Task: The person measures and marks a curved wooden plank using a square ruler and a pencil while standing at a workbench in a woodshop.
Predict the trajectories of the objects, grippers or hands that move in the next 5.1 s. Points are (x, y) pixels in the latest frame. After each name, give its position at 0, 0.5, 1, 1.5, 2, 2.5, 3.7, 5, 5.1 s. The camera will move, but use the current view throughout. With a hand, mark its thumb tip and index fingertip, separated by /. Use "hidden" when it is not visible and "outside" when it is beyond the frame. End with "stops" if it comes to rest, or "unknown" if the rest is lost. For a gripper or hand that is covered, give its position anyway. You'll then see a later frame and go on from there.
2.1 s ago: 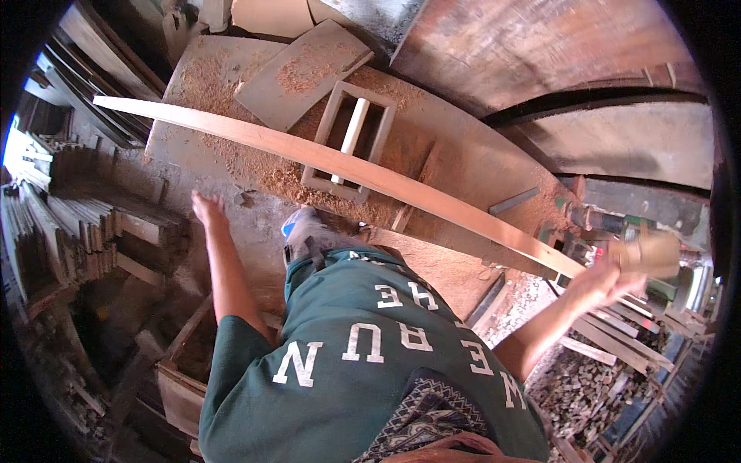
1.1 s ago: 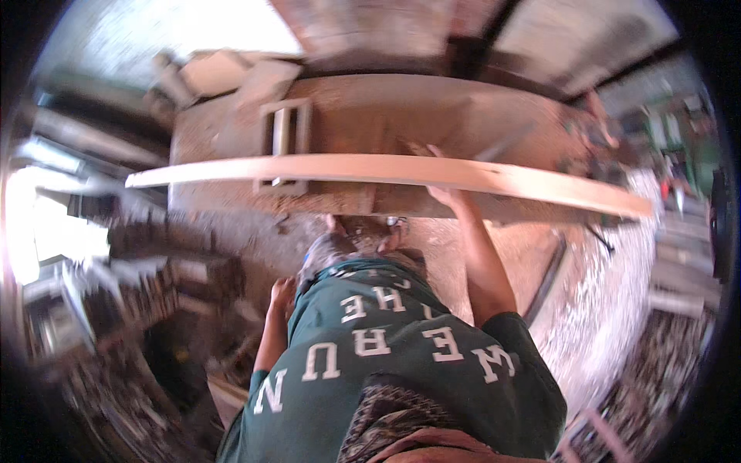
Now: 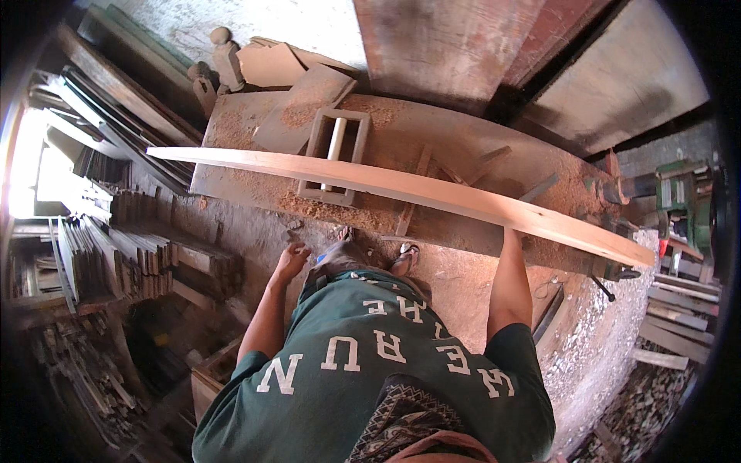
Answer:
metal try square: (535, 192) (495, 254) (335, 224) (257, 177) (264, 170) (259, 169) (266, 168) (258, 168) (258, 168)
left hand: (309, 250)/(304, 245) (300, 238)/(301, 226) (299, 212)/(318, 211) (233, 182)/(243, 190) (237, 175)/(244, 182) (240, 174)/(242, 179) (245, 167)/(247, 173) (238, 168)/(241, 170) (238, 168)/(242, 170)
right hand: (511, 190)/(518, 193) (486, 242)/(485, 244) (317, 213)/(317, 209) (295, 193)/(293, 194) (321, 186)/(312, 195) (326, 187)/(318, 198) (337, 179)/(335, 189) (326, 182)/(324, 194) (325, 181)/(322, 193)

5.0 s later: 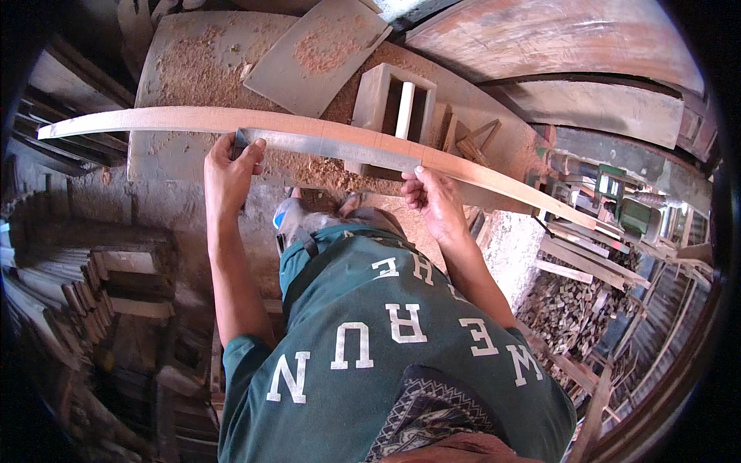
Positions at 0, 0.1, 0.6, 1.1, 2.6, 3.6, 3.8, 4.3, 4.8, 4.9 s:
metal try square: (324, 147) (324, 147) (324, 151) (312, 149) (260, 231) (280, 231) stops
black pencil: hidden hidden hidden (651, 250) (462, 163) stops
left hand: (258, 141)/(253, 140) (258, 141)/(253, 140) (258, 138)/(253, 139) (244, 142)/(239, 145) (226, 256)/(227, 258) (242, 243)/(245, 246) stops
right hand: (421, 169)/(406, 177) (420, 168)/(405, 177) (638, 246)/(639, 232) (667, 293)/(676, 264) (439, 157)/(440, 154) stops

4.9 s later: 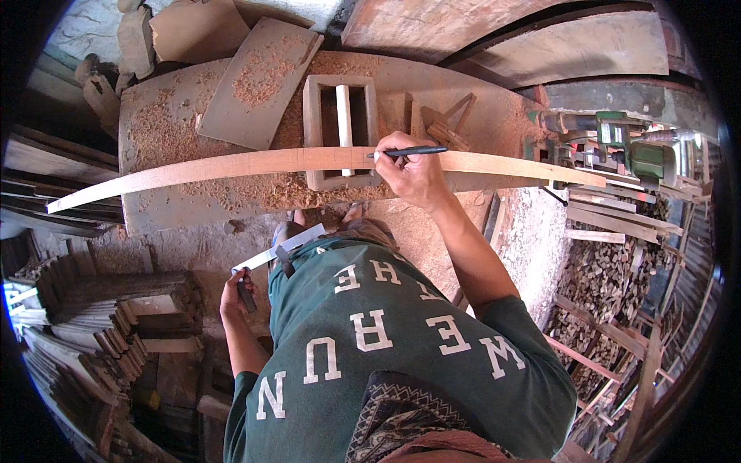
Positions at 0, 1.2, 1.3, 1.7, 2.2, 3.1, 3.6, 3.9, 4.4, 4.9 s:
metal try square: (276, 251) (247, 241) (248, 240) (262, 233) (267, 236) (282, 186) (274, 176) (273, 176) (267, 177) (267, 177)
black pencil: (408, 152) (380, 152) (381, 153) (416, 155) (408, 156) (366, 155) (375, 153) stops
left hand: (241, 269)/(245, 272) (204, 259)/(207, 262) (202, 257)/(206, 261) (203, 244)/(207, 251) (211, 246)/(213, 253) (216, 199)/(219, 206) (207, 188)/(209, 195) (209, 186)/(212, 194) (203, 187)/(206, 192) (203, 186)/(207, 191)
right hand: (377, 158)/(379, 156) (350, 160)/(351, 155) (351, 159)/(352, 156) (382, 158)/(383, 155) (376, 161)/(379, 158) (362, 175)/(358, 186) (361, 176)/(355, 181) (362, 175)/(358, 181) (353, 176)/(350, 181) (354, 177)/(351, 183)

